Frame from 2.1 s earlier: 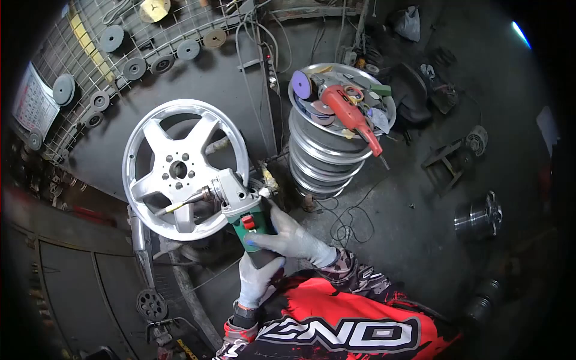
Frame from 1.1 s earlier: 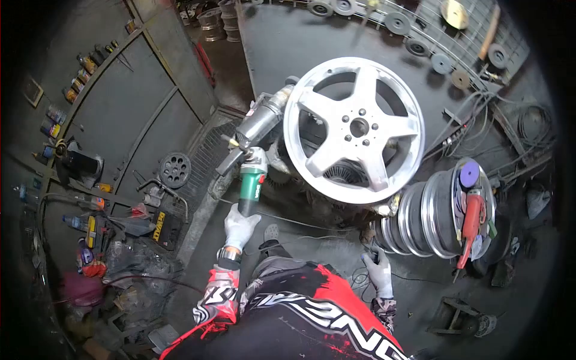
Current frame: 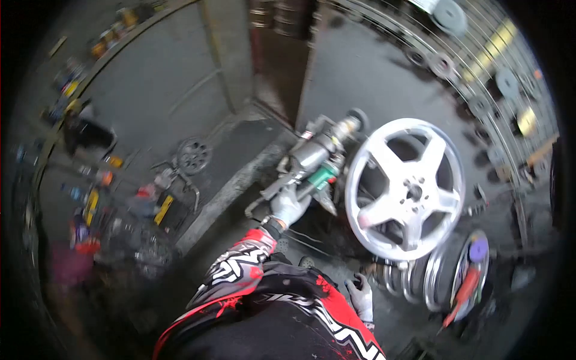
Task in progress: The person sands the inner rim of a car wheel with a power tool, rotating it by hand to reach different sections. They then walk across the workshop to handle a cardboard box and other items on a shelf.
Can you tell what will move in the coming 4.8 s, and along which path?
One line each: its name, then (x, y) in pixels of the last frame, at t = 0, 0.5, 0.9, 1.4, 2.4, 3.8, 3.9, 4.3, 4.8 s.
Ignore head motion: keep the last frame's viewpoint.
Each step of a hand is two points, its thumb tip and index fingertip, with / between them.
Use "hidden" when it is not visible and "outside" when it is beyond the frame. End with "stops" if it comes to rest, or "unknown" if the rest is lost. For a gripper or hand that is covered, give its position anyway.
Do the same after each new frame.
green angle grinder: (322, 177) (315, 191) (315, 191) (315, 191) (315, 191) (315, 191) (315, 191) hidden hidden
left hand: (309, 194)/(295, 184) (249, 269)/(238, 269) (263, 312)/(263, 311) (222, 253)/(222, 254) (316, 321)/(312, 320) (409, 339)/(407, 337) (403, 333)/(401, 333) (425, 323)/(424, 325) (513, 280)/(513, 279)
right hand: (347, 280)/(355, 274) (342, 258)/(341, 257) (354, 257)/(352, 256) (326, 289)/(324, 288) outside outside outside (473, 323)/(473, 320) (531, 263)/(532, 258)

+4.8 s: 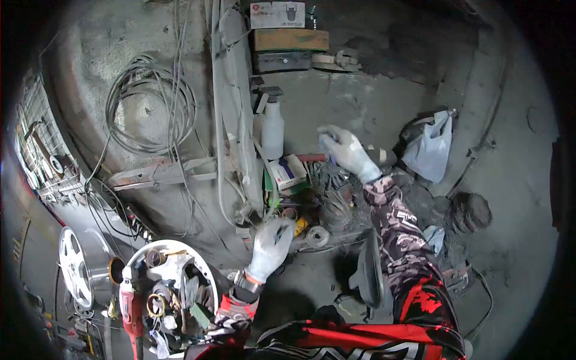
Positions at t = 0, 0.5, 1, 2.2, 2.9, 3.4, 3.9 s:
left hand: (289, 229)/(288, 226) (305, 63)/(293, 61) (282, 63)/(269, 50) (294, 42)/(267, 40) (288, 52)/(267, 38) (289, 48)/(263, 36) (290, 48)/(262, 37)
right hand: (324, 136)/(322, 130) (313, 50)/(314, 44) (316, 54)/(315, 48) (309, 60)/(308, 55) (306, 53)/(304, 50) stops

